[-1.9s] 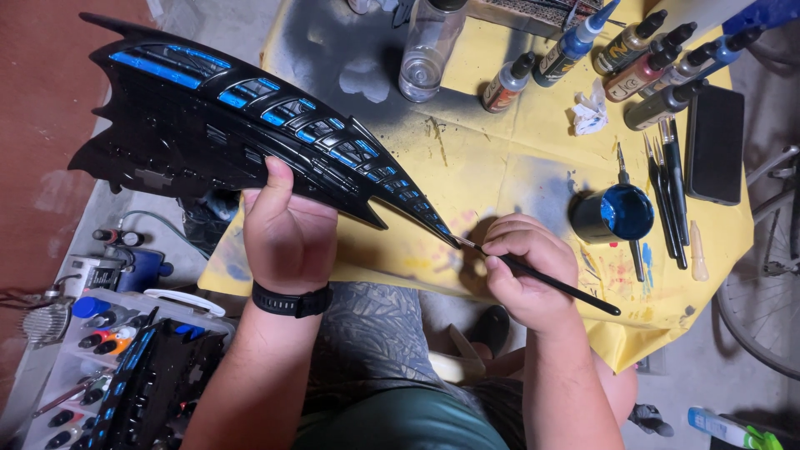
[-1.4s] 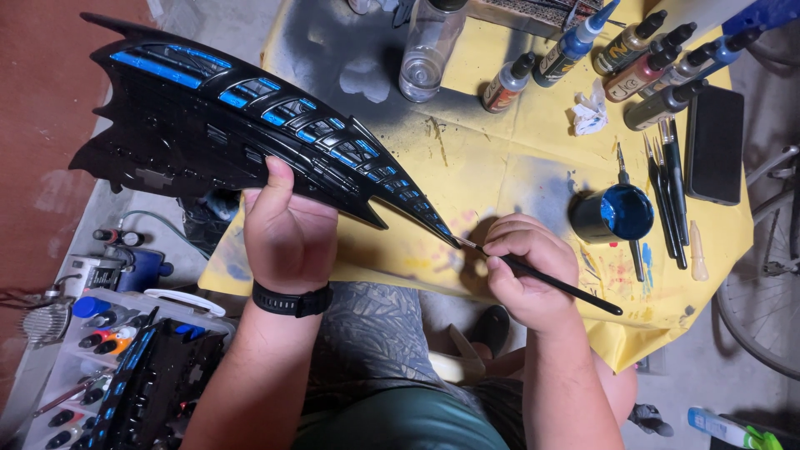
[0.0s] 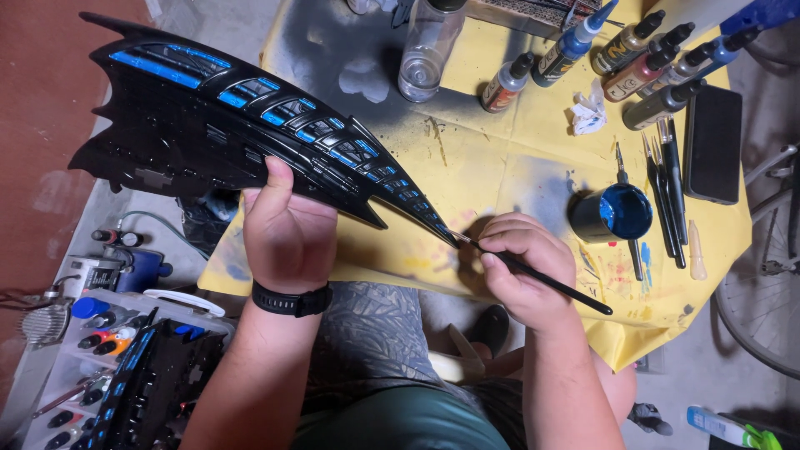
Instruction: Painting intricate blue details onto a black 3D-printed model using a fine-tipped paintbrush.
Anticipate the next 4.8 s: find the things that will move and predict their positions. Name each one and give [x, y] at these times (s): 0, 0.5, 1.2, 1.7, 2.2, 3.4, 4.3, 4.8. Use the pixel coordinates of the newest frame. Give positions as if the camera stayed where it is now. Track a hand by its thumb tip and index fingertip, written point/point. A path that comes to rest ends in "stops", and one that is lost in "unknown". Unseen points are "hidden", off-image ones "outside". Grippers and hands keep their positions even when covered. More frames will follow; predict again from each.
black wing-shaped model with blue details: [246, 129] [246, 129] [247, 137] [262, 138] [259, 133] [193, 69] [205, 71] [207, 72]
fine-tipped black paintbrush: [531, 271] [531, 271] [735, 282] [688, 220] [707, 246] [393, 220] [343, 252] [326, 257]
left hand: [269, 145]/[265, 134] [268, 142]/[262, 128] [259, 170]/[267, 149] [250, 159]/[236, 105] [238, 128]/[254, 105] [192, 49]/[185, 43] [182, 66]/[190, 57] [192, 57]/[188, 54]
right hand: [481, 247]/[483, 245] [481, 247]/[484, 247] [707, 270]/[715, 264] [654, 210]/[659, 210] [689, 237]/[695, 232] [340, 204]/[345, 198] [296, 229]/[309, 221] [279, 229]/[285, 221]

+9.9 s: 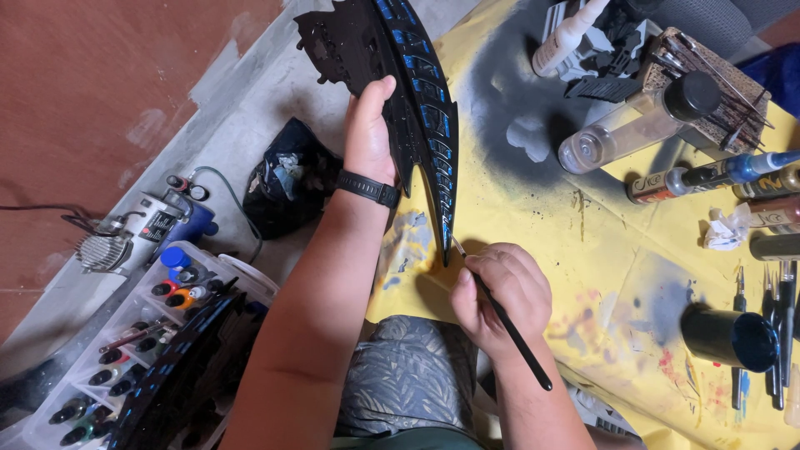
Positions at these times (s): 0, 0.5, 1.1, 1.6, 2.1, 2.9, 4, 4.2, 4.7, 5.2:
fine-tipped black paintbrush: [501, 314] [503, 314] [506, 317] [510, 319] [506, 313] [508, 312] [512, 318] [512, 320] [514, 322] [518, 316]

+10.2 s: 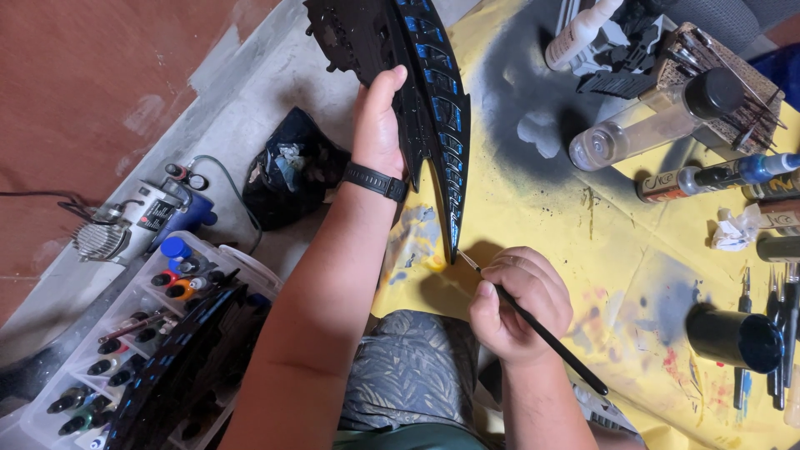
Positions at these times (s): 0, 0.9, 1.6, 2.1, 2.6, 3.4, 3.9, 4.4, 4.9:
black wing-shaped model with blue details: [410, 84] [406, 85] [435, 67] [501, 133] [540, 149] [511, 174] [496, 154] [424, 114] [425, 108]
fine-tipped black paintbrush: [531, 321] [589, 303] [635, 284] outside outside outside outside [673, 291] [678, 297]
left hand: [401, 70]/[404, 62] [391, 69]/[420, 59] [432, 51]/[448, 37] [503, 107]/[519, 97] [548, 137]/[544, 104] [520, 155]/[508, 145] [501, 148]/[496, 120] [440, 109]/[417, 84] [443, 109]/[415, 80]
right hand: [485, 280]/[488, 280] [541, 271]/[537, 271] [612, 264]/[610, 256] outside outside outside/[796, 362] outside [657, 280]/[658, 274] [664, 286]/[663, 280]

